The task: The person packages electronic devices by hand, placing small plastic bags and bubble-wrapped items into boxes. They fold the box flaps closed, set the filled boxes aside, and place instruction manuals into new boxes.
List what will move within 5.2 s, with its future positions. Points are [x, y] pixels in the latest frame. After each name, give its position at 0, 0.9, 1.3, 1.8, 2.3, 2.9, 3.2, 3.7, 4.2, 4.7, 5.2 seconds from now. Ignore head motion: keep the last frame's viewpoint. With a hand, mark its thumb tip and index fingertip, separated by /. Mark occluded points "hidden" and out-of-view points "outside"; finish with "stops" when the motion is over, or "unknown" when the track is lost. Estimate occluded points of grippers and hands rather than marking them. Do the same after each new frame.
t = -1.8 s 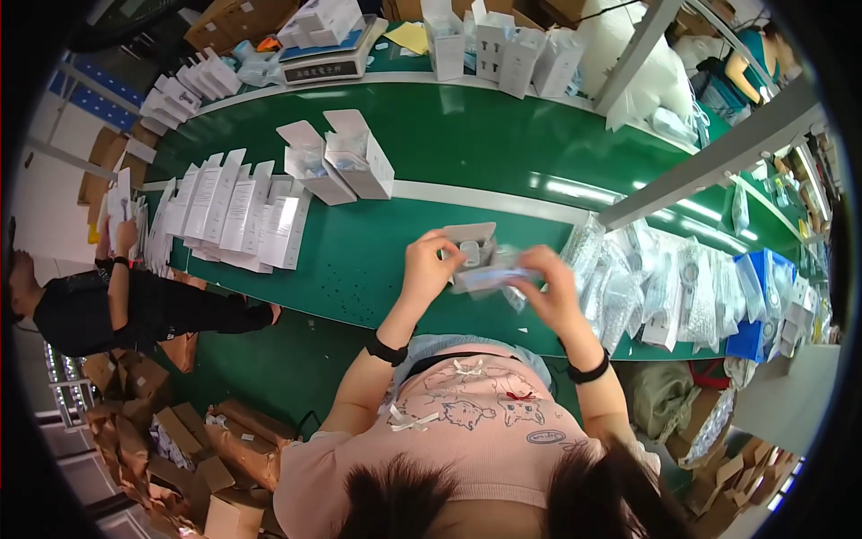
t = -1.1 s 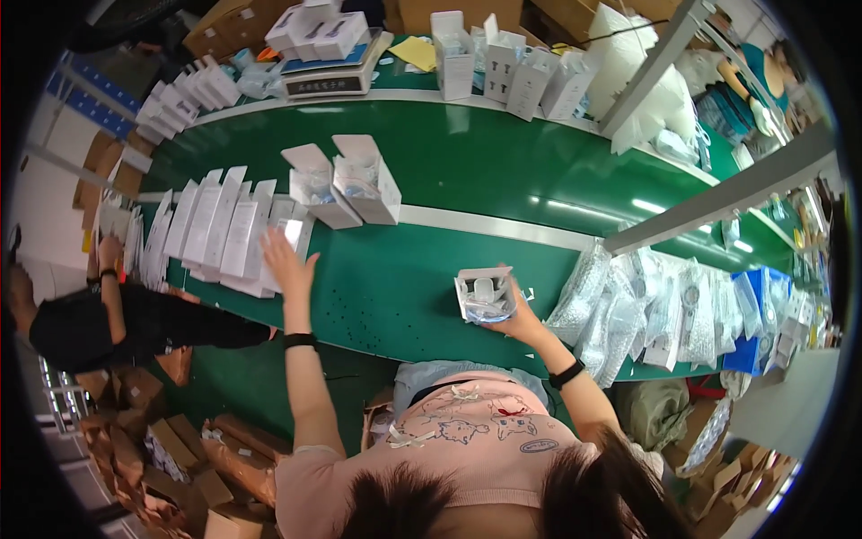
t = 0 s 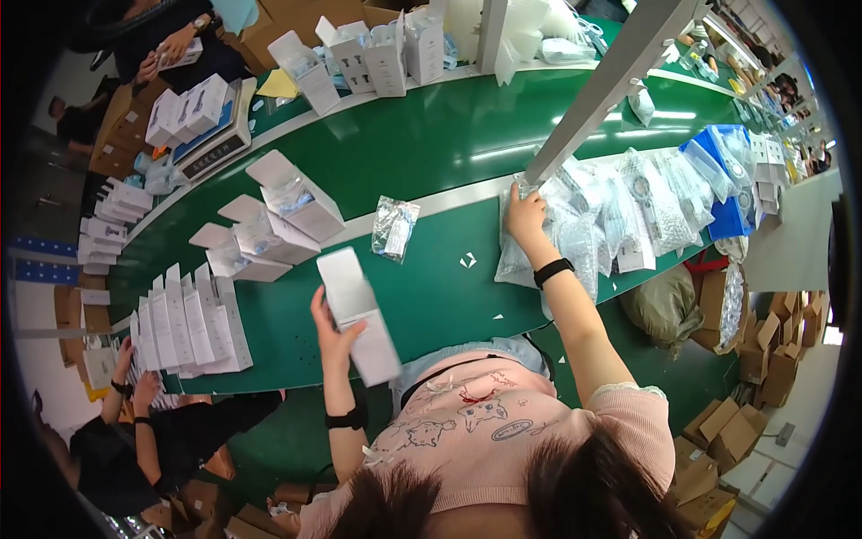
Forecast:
white product box: [237, 255] [237, 255] [237, 255] [237, 255] [237, 255] [237, 255] [236, 267] [238, 268] [215, 278] stops
white product box: [296, 198] [296, 198] [296, 198] [296, 198] [296, 198] [296, 198] [260, 205] [308, 209] [277, 241] stops
white product box: [358, 318] [403, 277] [359, 294] [350, 308] [348, 309] [339, 316] [339, 316] [339, 316] [339, 316] [366, 247] [319, 213]
white product box: hidden hidden hidden hidden hidden hidden hidden hidden hidden [145, 331] [384, 254]
small plastic accessory bag: [395, 228] [390, 230] [388, 231] [403, 229] [350, 311] [353, 321] [353, 321] [353, 321] [353, 321] hidden hidden
bubble-wrapped device: [519, 236] [408, 257] [372, 289] [365, 302] hidden hidden hidden hidden hidden hidden hidden
left hand: [364, 321]/[323, 288] [423, 291]/[377, 289] [391, 310]/[345, 311] [362, 309]/[350, 307] [350, 308]/[343, 307] [326, 316]/[295, 305] [264, 282]/[233, 280] [274, 284]/[259, 277] [243, 303]/[215, 303] [170, 356]/[140, 356] [407, 315]/[338, 291]
right hand: [510, 213]/[521, 190] [419, 296]/[414, 259] [399, 222]/[397, 201] [417, 225]/[421, 216] [384, 321]/[371, 305] [311, 208]/[287, 169] [287, 224]/[272, 210] [328, 243]/[329, 220] [403, 254]/[380, 230] [388, 287]/[380, 231] [404, 231]/[397, 205]

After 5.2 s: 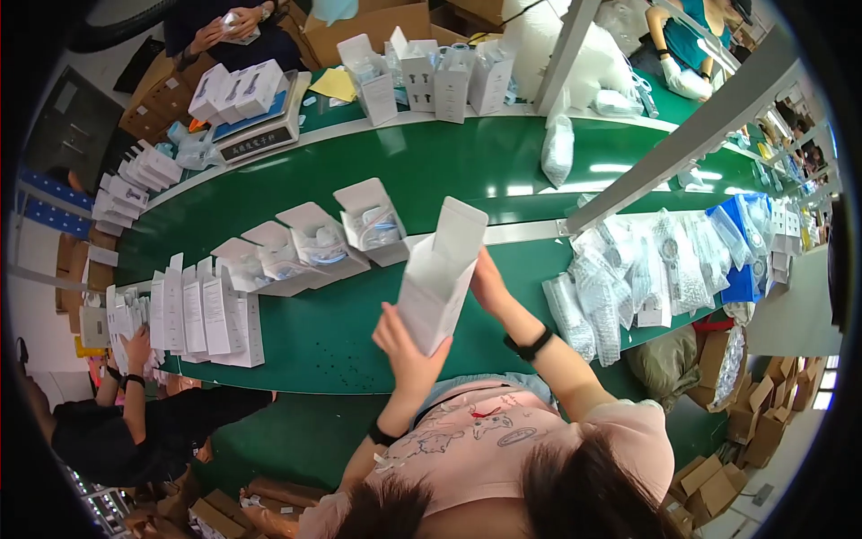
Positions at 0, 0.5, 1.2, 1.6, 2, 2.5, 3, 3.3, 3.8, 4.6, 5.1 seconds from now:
white product box: [439, 276] [483, 250] [496, 266] [517, 254] [507, 276] [511, 272] [513, 273] [512, 272] [511, 273] [466, 217] [416, 218]
small plastic accessory bag: hidden hidden hidden hidden hidden hidden [645, 235] [515, 273] [506, 276] hidden hidden
bubble-wrapped device: [558, 148] [557, 130] [585, 217] [571, 275] [540, 278] [536, 273] [527, 279] hidden hidden hidden hidden
left hand: [450, 340]/[389, 304] [487, 294]/[459, 247] [506, 297]/[473, 263] [520, 294]/[480, 272] [500, 307]/[472, 271] [501, 295]/[495, 270] [492, 270]/[484, 266] [491, 265]/[481, 265] [490, 266]/[485, 263] [244, 309]/[202, 300] [300, 386]/[235, 353]
right hand: [462, 257]/[455, 230] [527, 151]/[545, 132] [570, 226]/[611, 198] [539, 291]/[547, 267] [631, 226]/[626, 222] [624, 224]/[621, 224] [678, 217]/[678, 212] [517, 280]/[521, 253] [514, 309]/[506, 290] [472, 252]/[485, 216] [471, 245]/[466, 200]

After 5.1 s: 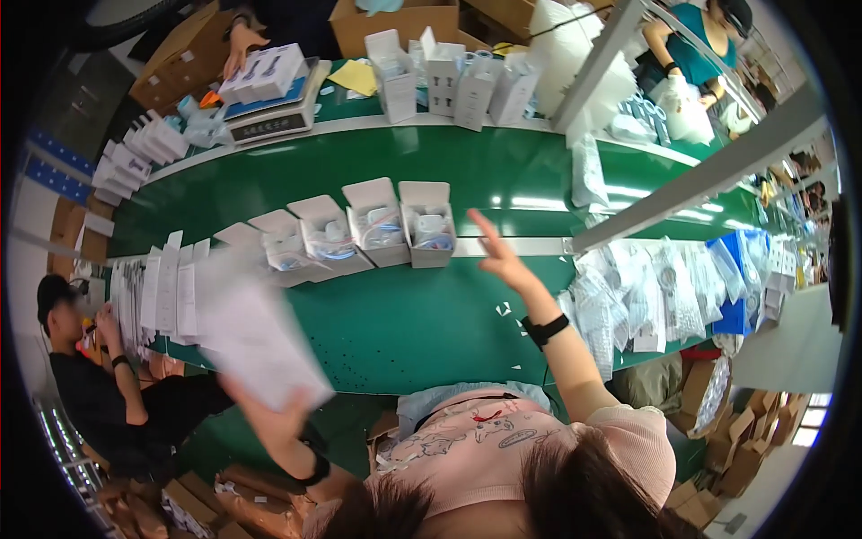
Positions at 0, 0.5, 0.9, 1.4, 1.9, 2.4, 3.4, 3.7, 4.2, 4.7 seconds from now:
white product box: [263, 337] [468, 348] [476, 323] [513, 294] [514, 299] [501, 315] [499, 316] [500, 310] [477, 329] [327, 287]
small plastic accessory bag: hidden hidden hidden hidden hidden hidden [576, 286] [505, 329] [481, 340] hidden
bubble-wrapped device: [589, 172] [575, 167] [578, 173] [595, 272] [607, 290] [519, 331] [511, 330] hidden hidden hidden
left hand: [299, 385]/[234, 346] [481, 352]/[476, 309] [492, 330]/[478, 282] [532, 324]/[498, 293] [524, 334]/[506, 313] [495, 348]/[474, 332] [487, 329]/[476, 326] [485, 320]/[475, 316] [452, 328]/[444, 326] [213, 314]/[175, 310]
right hand: [478, 258]/[477, 213] [570, 173]/[590, 152] [564, 182]/[605, 144] [567, 269]/[620, 266] [560, 302]/[589, 269] [561, 311]/[555, 292] [595, 286]/[601, 270] [518, 351]/[514, 343] [491, 359]/[502, 306] [335, 325]/[336, 277]

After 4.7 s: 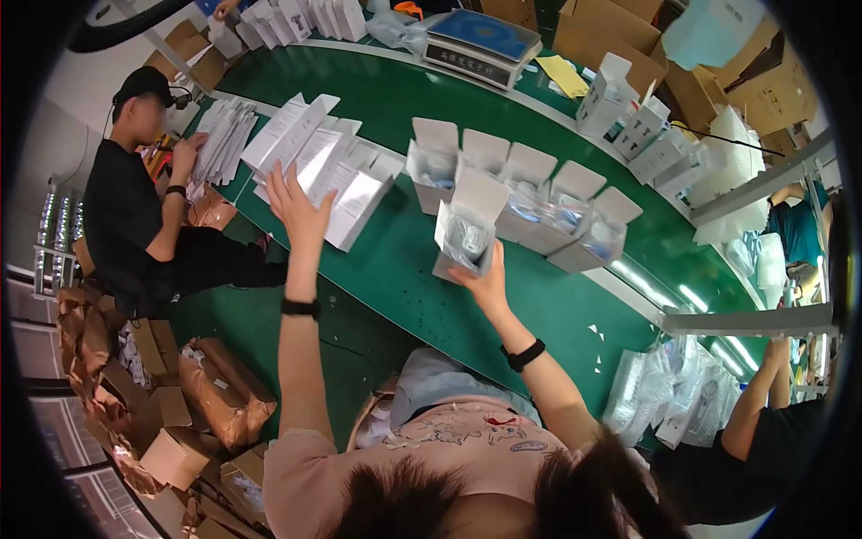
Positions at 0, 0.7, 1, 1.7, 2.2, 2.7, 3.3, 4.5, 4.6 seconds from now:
white product box: [467, 232] [431, 201] stops
white product box: hidden [341, 217] [347, 190] [462, 346] [563, 325] [611, 377] [625, 342] [632, 292] [632, 289]
white product box: hidden hidden [304, 161] [381, 286] [503, 265] [555, 301] stops
white product box: hidden hidden [281, 157] [294, 270] [451, 261] [573, 313] stops
bubble-wrapped device: hidden hidden hidden [624, 389] [624, 389] [624, 389] [618, 379] [620, 287] [620, 285]
left hand: [330, 191]/[293, 164] [334, 283]/[287, 246] [257, 164]/[241, 157] [328, 292]/[318, 273] [468, 297]/[450, 273] [568, 404]/[589, 352] [594, 362]/[608, 334] [612, 301]/[625, 283] [611, 300]/[623, 283]
right hand: [452, 270]/[481, 227] [370, 319]/[407, 241] [344, 195]/[374, 174] [432, 362]/[465, 314] [533, 353]/[581, 319] [572, 406]/[618, 363] [632, 356]/[649, 343] [628, 397]/[655, 384] [628, 396]/[654, 383]

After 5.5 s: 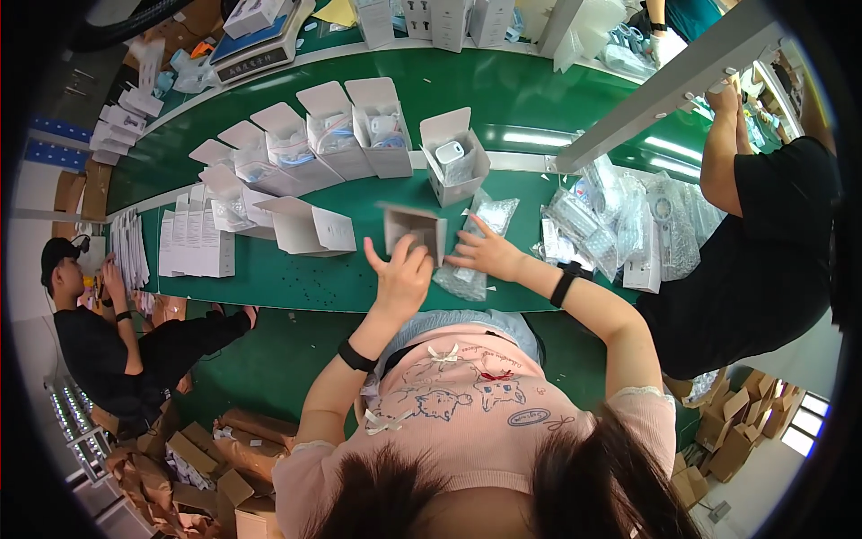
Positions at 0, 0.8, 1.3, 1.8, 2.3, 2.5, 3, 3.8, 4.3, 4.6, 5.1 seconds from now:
white product box: [454, 158] [454, 158] [454, 158] [454, 158] [454, 158] [454, 158] [454, 158] [453, 155] [444, 165] [454, 168] [434, 182]
white product box: [415, 236] [457, 215] [452, 228] [454, 228] [452, 228] [427, 224] [387, 212] [387, 212] [387, 212] [393, 214] [377, 181]
small plastic accessory bag: hidden hidden [560, 250] [545, 219] [452, 241] [426, 236] hidden hidden hidden hidden hidden
small plastic accessory bag: hidden hidden hidden hidden hidden hidden [566, 190] [472, 169] [452, 182] [459, 184] hidden
bubble-wrapped device: [454, 160] [454, 160] [454, 160] [454, 160] [454, 160] [454, 160] [454, 160] [454, 160] [454, 160] [449, 164] [425, 182]
bubble-wrapped device: [477, 245] [516, 221] [451, 234] [456, 235] hidden hidden hidden hidden hidden hidden hidden
left hand: [428, 267]/[426, 257] [457, 260]/[450, 213] [465, 264]/[430, 230] [448, 249]/[437, 237] [436, 229]/[429, 225] [402, 229]/[394, 224] [436, 221]/[432, 202] [431, 170]/[432, 163] [387, 233]/[346, 219] [417, 251]/[388, 230] [405, 226]/[380, 216]
right hand: [476, 259]/[454, 258] [548, 211]/[552, 199] [534, 243]/[543, 225] [542, 239]/[559, 200] [475, 256]/[466, 244] [499, 249]/[496, 236] [565, 192]/[561, 192] [504, 161]/[498, 145] [471, 184]/[484, 137] [455, 208]/[455, 159] [431, 226]/[442, 177]

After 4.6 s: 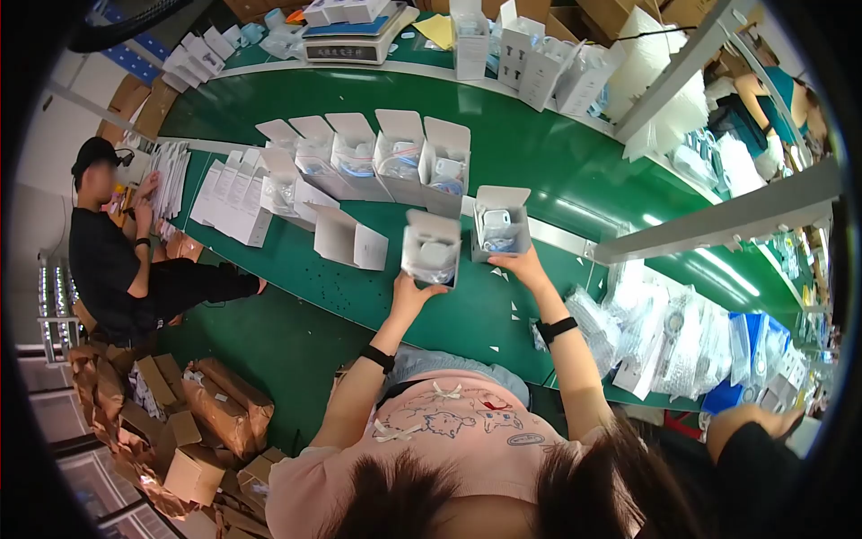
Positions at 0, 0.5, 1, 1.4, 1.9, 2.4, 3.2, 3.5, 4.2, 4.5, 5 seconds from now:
white product box: [501, 225] [478, 233] [438, 233] [386, 224] stops
white product box: [431, 249] [426, 213] [337, 208] stops
white product box: [349, 239] [349, 239] [331, 247] [413, 312] [483, 238] stops
white product box: hidden hidden hidden hidden [188, 199] [211, 196] [293, 272] [296, 261] [288, 264] stops
white product box: hidden hidden hidden hidden [221, 196] [221, 196] [334, 278] [345, 280] [339, 278] stops
white product box: hidden hidden hidden hidden [240, 200] [240, 200] [381, 296] [393, 302] [488, 338] [457, 364] [408, 397]
white product box: hidden hidden hidden hidden [259, 207] [259, 207] [410, 317] [448, 309] [440, 294] [440, 294] [399, 292]
bubble-wrapped device: [498, 222] [471, 231] [431, 232] [381, 222] stops
left hand: [440, 290]/[421, 261] [438, 263]/[418, 245] [358, 271]/[299, 265] [420, 352]/[367, 303] [468, 302]/[430, 271] [207, 192]/[192, 191] [319, 285]/[303, 266] [320, 286]/[303, 263] [481, 364]/[459, 310] [454, 386]/[414, 330] [400, 415]/[391, 366]
right hand: [489, 263]/[505, 216] [461, 271]/[487, 228] [435, 269]/[459, 226] [448, 262]/[474, 224] [494, 313]/[536, 271] [278, 254]/[300, 232] [413, 323]/[432, 294] [430, 339]/[457, 314] [517, 353]/[528, 314] [502, 300]/[509, 277] [415, 319]/[409, 311]

